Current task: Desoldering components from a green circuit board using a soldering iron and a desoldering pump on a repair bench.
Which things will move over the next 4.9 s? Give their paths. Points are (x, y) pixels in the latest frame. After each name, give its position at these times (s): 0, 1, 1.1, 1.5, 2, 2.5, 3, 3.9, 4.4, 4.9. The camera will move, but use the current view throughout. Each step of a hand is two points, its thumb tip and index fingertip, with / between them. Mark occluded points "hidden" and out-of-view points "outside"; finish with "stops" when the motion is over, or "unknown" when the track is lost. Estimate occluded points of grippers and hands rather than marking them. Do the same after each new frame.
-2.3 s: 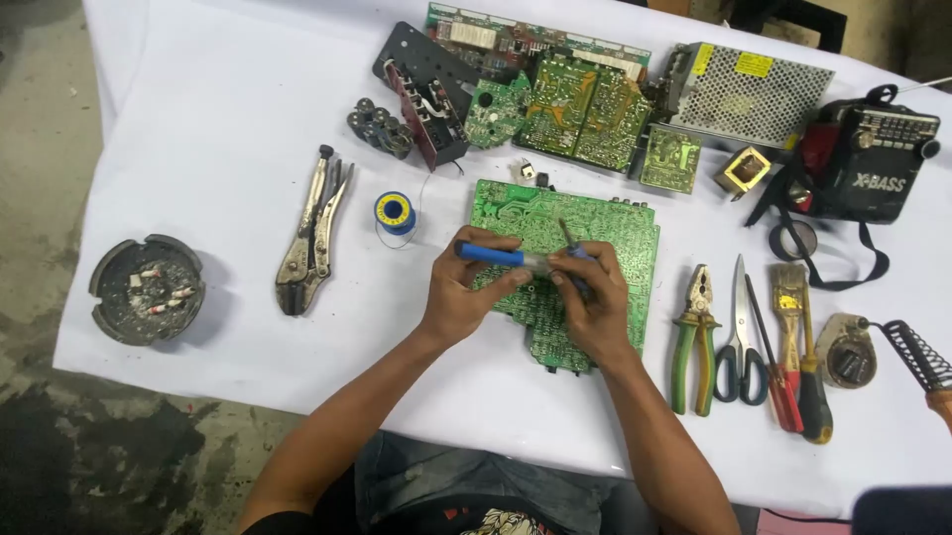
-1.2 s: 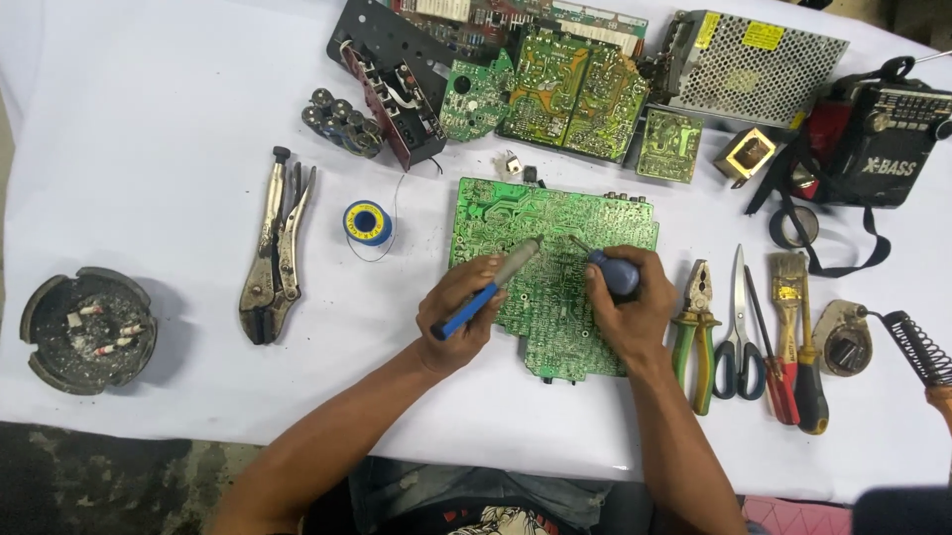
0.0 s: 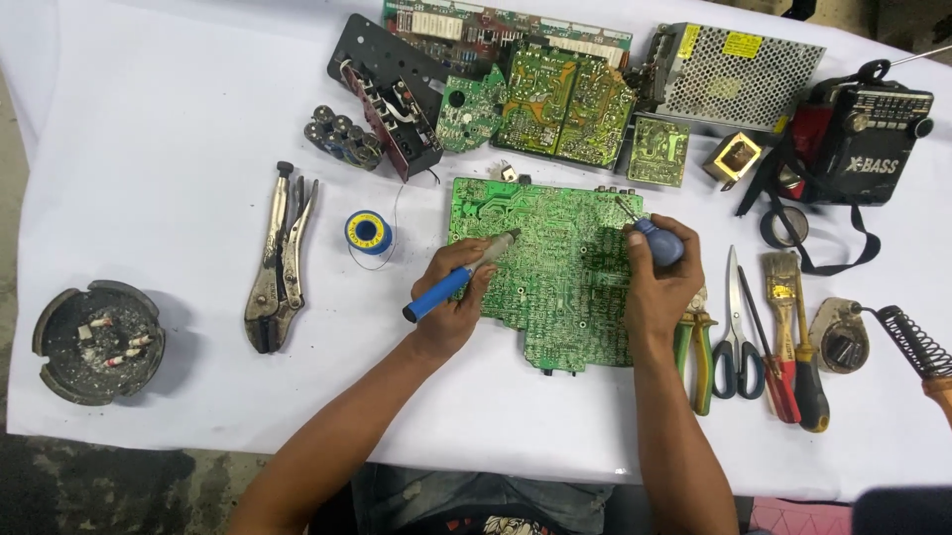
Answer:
blue and grey desoldering pump: (460, 276) (465, 280) (467, 281) (469, 280) (473, 278) (470, 271) (483, 285) (447, 262) (471, 245) (450, 238)
blue-handled soldering iron: (654, 236) (614, 270) (609, 270) (589, 281) (592, 273) (593, 275) (565, 287) (575, 277) stops
left hand: (489, 264)/(482, 253) (512, 270)/(494, 258) (514, 271)/(495, 259) (517, 272)/(497, 261) (514, 274)/(500, 262) (510, 268)/(487, 243) (515, 282)/(504, 260) (460, 257)/(464, 246) (480, 245)/(491, 242) (412, 210)/(468, 252)
right hand: (633, 235)/(655, 220) (592, 272)/(609, 254) (595, 278)/(612, 259) (574, 286)/(585, 270) (578, 279)/(593, 261) (580, 281)/(591, 263) (550, 293)/(553, 268) (562, 286)/(570, 262) stops

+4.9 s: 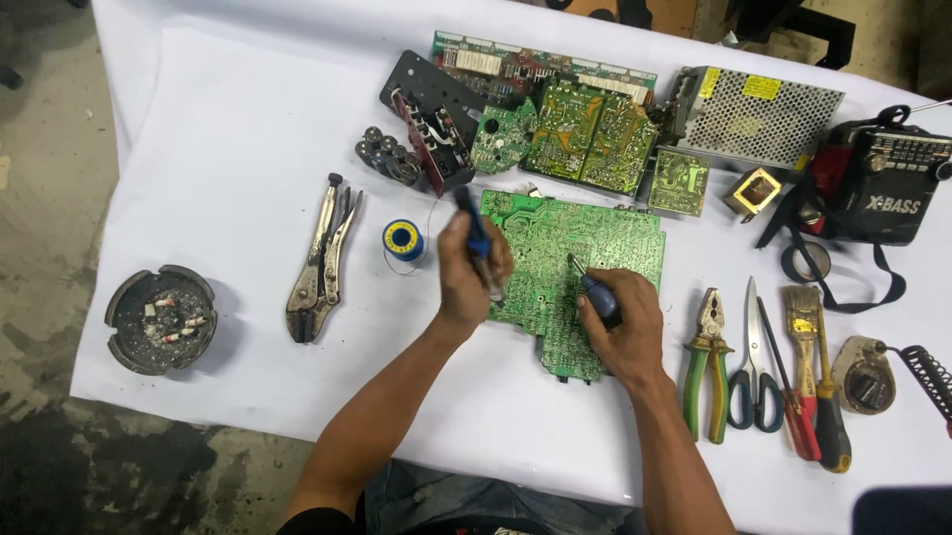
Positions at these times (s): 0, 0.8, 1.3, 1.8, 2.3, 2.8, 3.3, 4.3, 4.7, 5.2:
blue and grey desoldering pump: (478, 242) (441, 238) (484, 261) (503, 273) (497, 281) (511, 277) (484, 240) (469, 249) (461, 258) (471, 259)
blue-handled soldering iron: (597, 291) (597, 287) (602, 292) (581, 303) (563, 313) (575, 314) (609, 289) stops
left hand: (446, 214)/(494, 257) (402, 232)/(488, 225) (443, 276)/(526, 264) (432, 274)/(518, 281) (480, 274)/(508, 298) (496, 271)/(543, 288) (498, 234)/(508, 238) (488, 248)/(500, 226) (472, 263)/(485, 250) (486, 255)/(490, 250)
right hand: (580, 298)/(590, 276) (587, 289)/(598, 276) (586, 298)/(597, 276) (564, 302)/(579, 280) (548, 312)/(556, 290) (559, 312)/(569, 291) (597, 294)/(609, 272) (594, 290)/(606, 272) (589, 291)/(602, 273) (587, 293)/(603, 275)

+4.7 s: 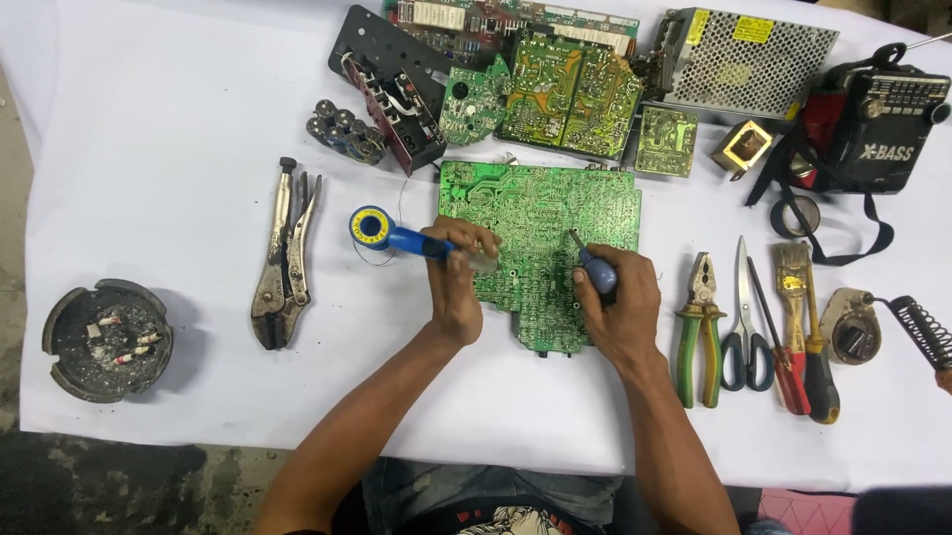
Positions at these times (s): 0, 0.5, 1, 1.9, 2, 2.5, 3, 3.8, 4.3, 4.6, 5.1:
blue and grey desoldering pump: (440, 250) (451, 251) (472, 288) (465, 279) (466, 276) (467, 272) (466, 271) (454, 253) stops
blue-handled soldering iron: (593, 266) (595, 271) (590, 273) (588, 247) (572, 256) (576, 261) (576, 263) (585, 266) (579, 263) (585, 255) (568, 260)
left hand: (453, 255)/(466, 238) (467, 246)/(471, 239) (499, 285)/(491, 272) (489, 272)/(487, 257) (487, 274)/(486, 257) (486, 272)/(485, 257) (485, 269)/(483, 253) (470, 255)/(473, 239) stops
right hand: (579, 271)/(592, 251) (577, 274)/(593, 254) (574, 277)/(585, 257) (574, 253)/(584, 230) (557, 264)/(567, 241) (560, 267)/(571, 246) (562, 269)/(570, 248) (568, 271)/(577, 251) (562, 268)/(575, 248) (572, 260)/(584, 241) (554, 269)/(566, 245)

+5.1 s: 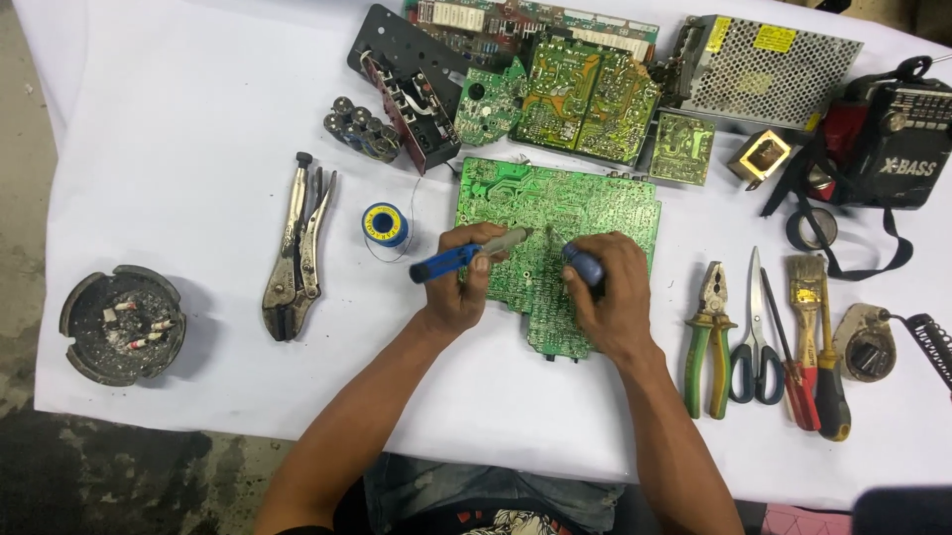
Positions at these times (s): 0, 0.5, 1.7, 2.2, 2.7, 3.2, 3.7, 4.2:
blue and grey desoldering pump: (470, 254) (477, 255) (495, 249) (486, 244) (487, 240) (488, 241) (486, 244) (486, 250)
blue-handled soldering iron: (579, 262) (576, 271) (630, 252) (620, 258) (604, 259) (606, 257) (599, 268) (599, 266)
left hand: (483, 256)/(486, 239) (490, 260)/(496, 236) (506, 252)/(511, 232) (496, 248)/(504, 229) (495, 245)/(499, 223) (495, 244)/(503, 225) (494, 249)/(501, 230) (492, 256)/(501, 237)
right hand: (564, 270)/(577, 246) (562, 278)/(573, 257) (616, 251)/(629, 237) (610, 260)/(615, 238) (595, 268)/(597, 237) (595, 260)/(596, 236) (586, 270)/(586, 247) (588, 265)/(586, 242)

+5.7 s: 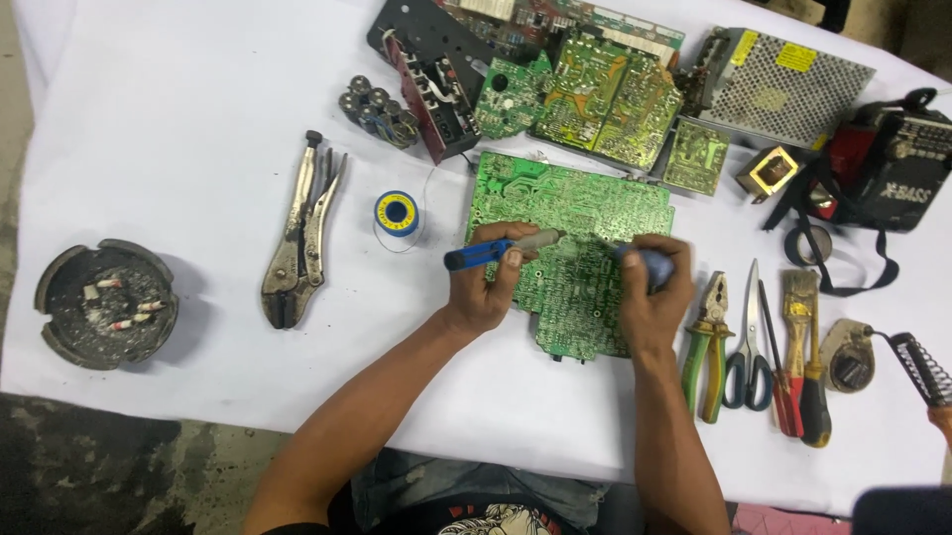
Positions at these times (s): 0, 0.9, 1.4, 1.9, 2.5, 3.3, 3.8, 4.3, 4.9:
blue and grey desoldering pump: (503, 248) (499, 251) (504, 248) (505, 253) (506, 250) (505, 245) (508, 200) (518, 215) (516, 214)
blue-handled soldering iron: (641, 262) (653, 323) (648, 263) (643, 242) (650, 248) (633, 235) (647, 238) (634, 241) (639, 236)
left hand: (515, 250)/(522, 234) (514, 252)/(519, 237) (515, 250)/(521, 234) (517, 259)/(522, 240) (514, 253)/(522, 235) (517, 247)/(523, 232) (518, 196)/(526, 187) (536, 215)/(541, 202) (527, 217)/(531, 201)
right hand: (628, 253)/(637, 241) (650, 313)/(647, 308) (648, 254)/(648, 250) (634, 234)/(642, 229) (645, 238)/(652, 235) (621, 230)/(634, 221) (644, 231)/(650, 225) (614, 238)/(639, 228) (620, 236)/(646, 225)

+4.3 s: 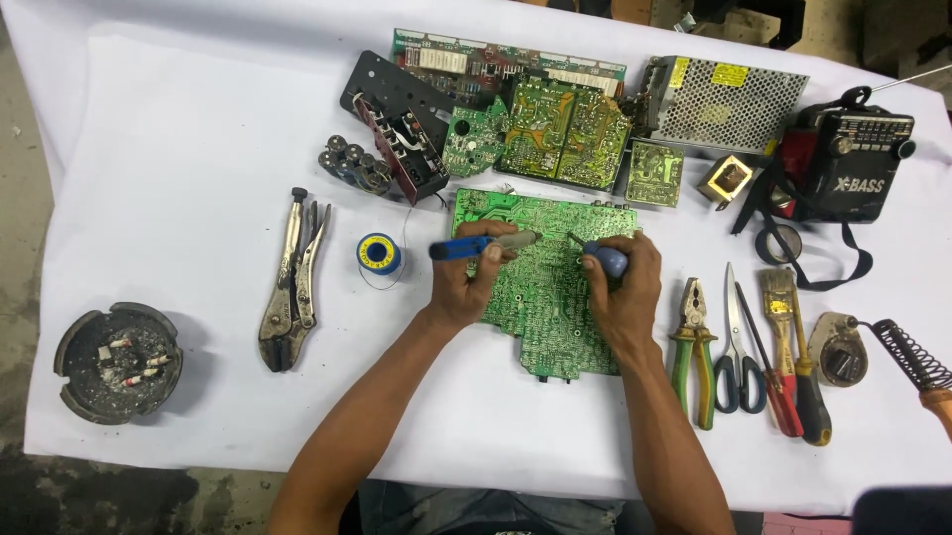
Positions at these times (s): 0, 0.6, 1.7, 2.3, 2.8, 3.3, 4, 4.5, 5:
blue and grey desoldering pump: (485, 245) (482, 245) (485, 248) (485, 252) (487, 254) (485, 257) (484, 257) (487, 256) (487, 273)
blue-handled soldering iron: (602, 257) (605, 252) (612, 252) (598, 259) (597, 256) (604, 258) (606, 264) (585, 273) (600, 260)
left hand: (500, 243)/(505, 230) (493, 246)/(496, 231) (496, 251)/(503, 234) (497, 255)/(502, 236) (504, 257)/(507, 240) (496, 257)/(501, 245) (498, 257)/(501, 243) (497, 256)/(502, 244) (502, 273)/(503, 260)
right hand: (583, 257)/(605, 244) (587, 254)/(610, 241) (596, 256)/(617, 238) (585, 266)/(601, 248) (584, 265)/(603, 245) (590, 263)/(607, 246) (592, 268)/(606, 252) (575, 280)/(588, 258) (586, 267)/(600, 248)

